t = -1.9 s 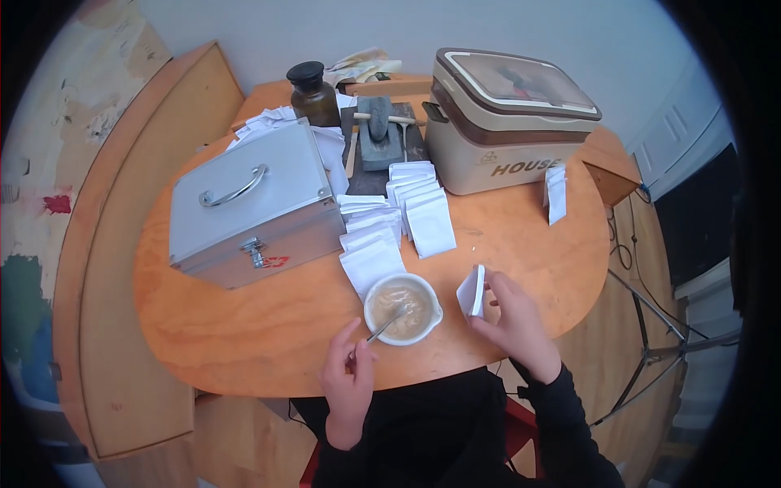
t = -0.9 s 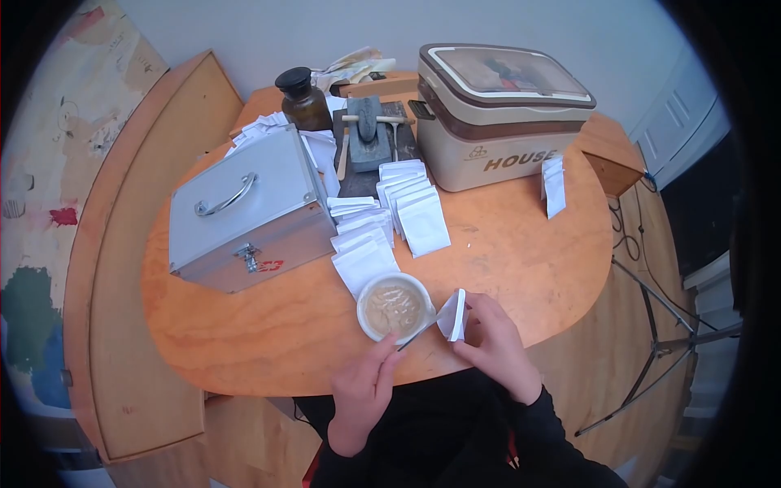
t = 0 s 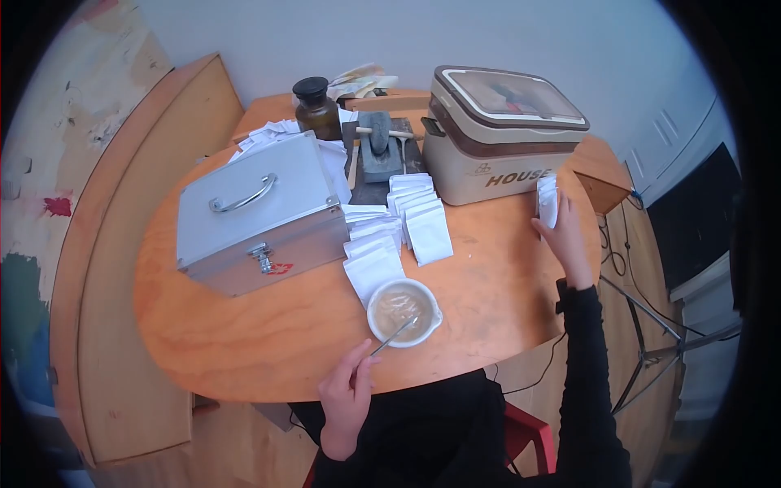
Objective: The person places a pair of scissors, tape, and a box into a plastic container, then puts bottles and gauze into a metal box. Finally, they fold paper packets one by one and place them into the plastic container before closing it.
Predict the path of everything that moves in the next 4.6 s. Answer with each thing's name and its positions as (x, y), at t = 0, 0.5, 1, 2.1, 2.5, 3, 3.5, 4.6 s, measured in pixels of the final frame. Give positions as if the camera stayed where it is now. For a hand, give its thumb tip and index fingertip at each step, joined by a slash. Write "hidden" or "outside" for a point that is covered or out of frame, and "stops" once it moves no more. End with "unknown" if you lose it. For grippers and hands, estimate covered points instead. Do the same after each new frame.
metal spoon: (393, 335) (393, 342) (394, 334) (404, 324) (427, 341) (399, 330) (397, 332) (386, 329)
white paper packet: (431, 235) (421, 231) (480, 293) (469, 322) (457, 324) (551, 230) (552, 222) (552, 222)
white paper packet: hidden hidden (429, 231) (429, 231) (429, 231) (429, 231) (429, 231) (474, 302)
left hand: (363, 359)/(364, 342) (362, 360)/(365, 340) (364, 348)/(367, 331) (378, 339)/(378, 323) (402, 357)/(408, 340) (369, 357)/(372, 340) (366, 358)/(370, 341) (359, 349)/(351, 329)
right hand: (537, 221)/(558, 190) (413, 256)/(442, 204) (473, 322)/(491, 265) (467, 346)/(476, 306) (457, 349)/(466, 304) (543, 246)/(557, 220) (484, 253)/(496, 217) (468, 325)/(481, 273)

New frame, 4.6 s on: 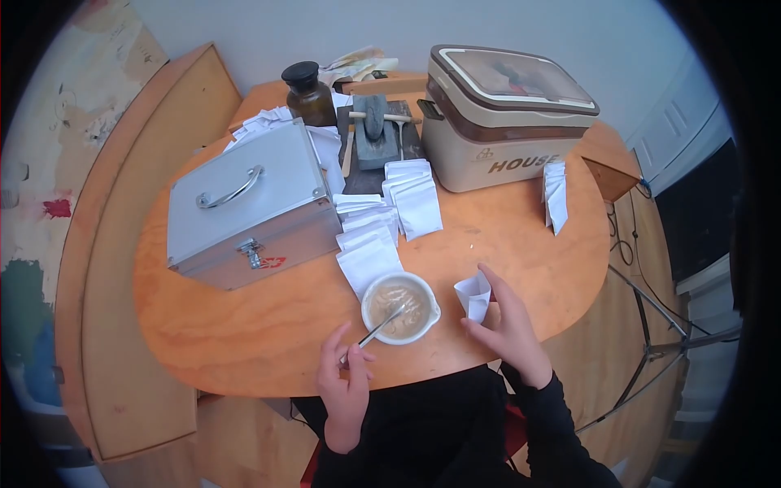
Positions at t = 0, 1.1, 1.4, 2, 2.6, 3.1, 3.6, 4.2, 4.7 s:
metal spoon: (381, 326) (379, 328) (386, 328) (423, 338) (391, 332) (386, 333) (382, 337) (385, 330) (393, 324)
white paper packet: (473, 298) (483, 310) (478, 312) (454, 323) (560, 209) (558, 193) (562, 210) stops
white paper packet: (421, 211) (421, 211) (421, 211) (421, 211) (421, 211) (421, 211) (412, 206) (466, 285) (458, 314)
left hand: (352, 346)/(344, 326) (360, 347)/(344, 318) (365, 345)/(347, 318) (391, 355)/(392, 330) (357, 360)/(346, 332) (355, 360)/(345, 334) (351, 361)/(345, 338) (362, 348)/(355, 325) (365, 343)/(358, 323)
right hand: (467, 322)/(482, 267) (473, 335)/(491, 280) (471, 338)/(485, 284) (455, 346)/(463, 298) (550, 217)/(567, 187) (540, 200)/(571, 173) (403, 230)/(428, 168) (467, 316)/(479, 251) (459, 339)/(462, 292)

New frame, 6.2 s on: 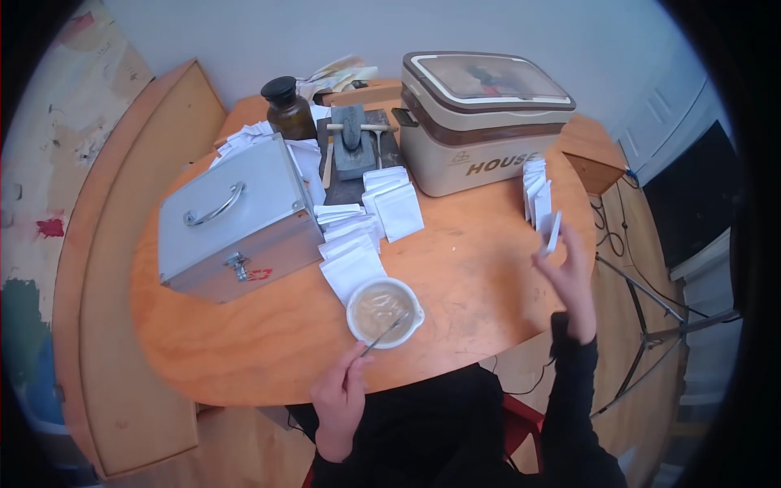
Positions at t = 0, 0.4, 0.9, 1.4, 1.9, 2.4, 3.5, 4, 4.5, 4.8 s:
metal spoon: (382, 335) (375, 340) (370, 347) (368, 336) (377, 332) (372, 327) (394, 335) (368, 338) (365, 349) (361, 349)
white paper packet: (552, 233) (542, 198) (546, 211) (546, 211) (546, 211) (546, 211) (546, 211) hidden hidden hidden
white paper packet: (400, 213) (400, 213) (389, 210) (454, 279) (434, 319) (437, 321) (460, 307) (558, 212) (554, 220) (554, 220)
left hand: (353, 361)/(358, 344) (349, 366)/(352, 351) (341, 372)/(344, 357) (344, 356)/(342, 338) (351, 353)/(351, 335) (350, 343)/(349, 327) (360, 360)/(365, 342) (340, 362)/(339, 344) (339, 369)/(337, 352) (336, 369)/(335, 352)
right hand: (537, 259)/(551, 225) (529, 204)/(553, 167) (386, 231)/(407, 172) (451, 303)/(461, 234) (437, 340)/(437, 299) (437, 343)/(438, 299) (456, 329)/(466, 288) (550, 220)/(570, 194) (389, 223)/(411, 177) (378, 225)/(410, 170)

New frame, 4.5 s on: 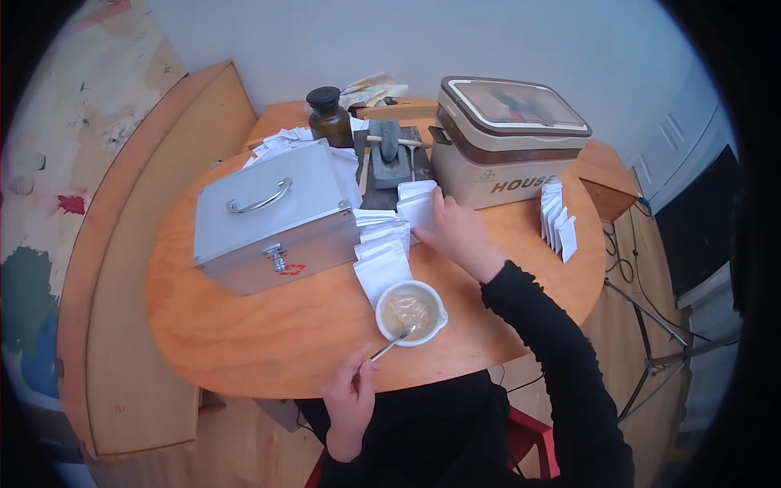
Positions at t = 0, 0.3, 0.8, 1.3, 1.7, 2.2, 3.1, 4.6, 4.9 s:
metal spoon: (392, 344) (388, 344) (387, 340) (399, 331) (398, 330) (395, 331) (404, 326) (431, 335) (419, 334)
white paper packet: (416, 215) (414, 215) (455, 264) (464, 320) (466, 322) (462, 324) (459, 324) (491, 304) (576, 249)
left hand: (365, 362)/(365, 346) (363, 362)/(363, 346) (363, 357)/(364, 342) (378, 345)/(378, 331) (376, 343)/(373, 329) (374, 344)/(369, 328) (385, 342)/(382, 326) (397, 358)/(396, 333) (390, 355)/(390, 333)
right hand: (419, 232)/(442, 190) (409, 233)/(441, 185) (457, 284)/(464, 233) (473, 340)/(470, 294) (465, 338)/(467, 306) (470, 343)/(469, 303) (465, 344)/(466, 306) (493, 324)/(502, 287) (572, 262)/(582, 236)

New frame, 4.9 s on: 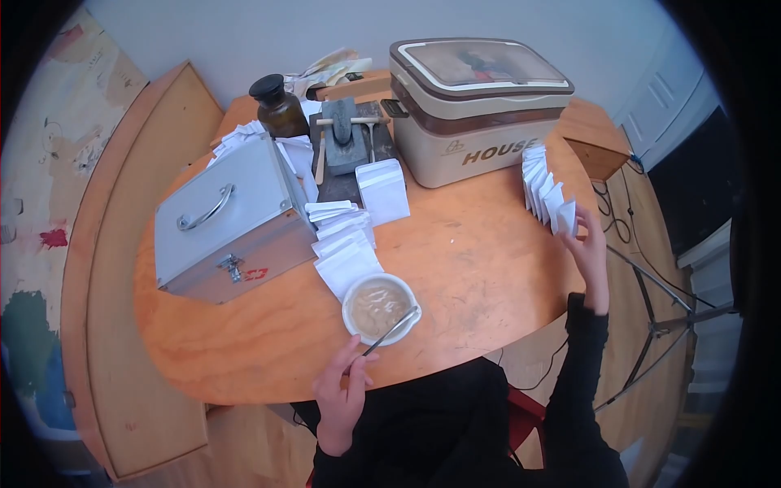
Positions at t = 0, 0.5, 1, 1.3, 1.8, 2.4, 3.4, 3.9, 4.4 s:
metal spoon: (388, 333) (378, 337) (376, 339) (380, 336) (375, 346) (365, 339) (377, 333) (382, 331) (393, 335)
white paper packet: (566, 220) (554, 207) (550, 203) (552, 207) (557, 217) stops
white paper packet: (384, 199) (384, 199) (384, 199) (384, 199) (374, 194) (430, 254) (436, 313) stops
left hand: (359, 358)/(356, 335) (348, 364)/(347, 340) (348, 363)/(348, 343) (351, 361)/(352, 342) (349, 369)/(349, 350) (343, 362)/(340, 343) (355, 349)/(351, 331) (361, 348)/(358, 330) (359, 356)/(357, 339)
right hand: (562, 235)/(572, 204) (547, 224)/(559, 193) (541, 221)/(565, 203) (492, 221)/(515, 171) (366, 210)/(389, 153) (430, 267)/(433, 199) (441, 328)/(443, 287) (437, 330)/(440, 288) (432, 336)/(436, 290)

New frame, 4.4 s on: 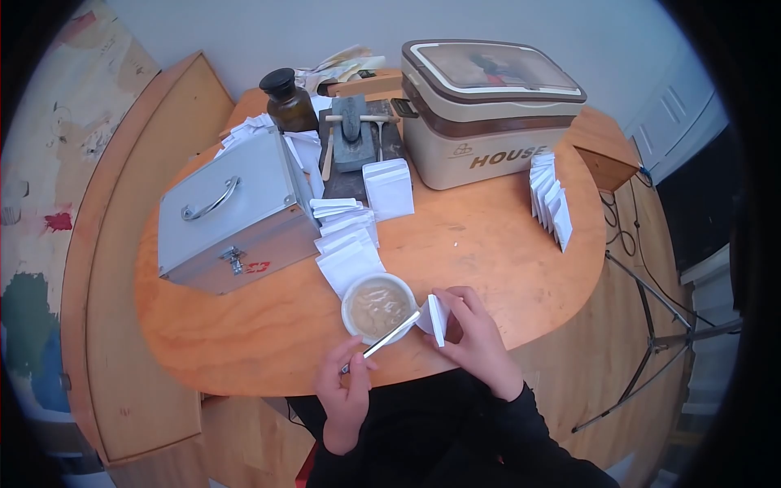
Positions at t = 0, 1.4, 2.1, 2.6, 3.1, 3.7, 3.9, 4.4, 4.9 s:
metal spoon: (390, 335) (378, 334) (363, 343) (373, 330) (356, 331) (357, 331) (364, 329) (388, 334) (372, 324)
white paper packet: (433, 318) (560, 223) stops
white paper packet: (390, 195) (390, 195) (394, 204) (440, 305) (445, 317) (445, 317) (445, 317) (438, 322) (479, 305)
left hand: (356, 355)/(354, 337) (347, 357)/(341, 334) (334, 364)/(326, 340) (342, 351)/(337, 327) (334, 347)/(329, 324) (340, 347)/(336, 328) (346, 345)/(342, 326) (358, 352)/(355, 334) (345, 353)/(343, 335)
right hand: (430, 339)/(437, 293) (475, 243)/(489, 195) (390, 222)/(412, 154) (446, 329)/(439, 281) (442, 334)/(446, 288) (444, 335)/(447, 289) (446, 335)/(447, 289) (443, 341)/(441, 292) (476, 322)/(484, 279)

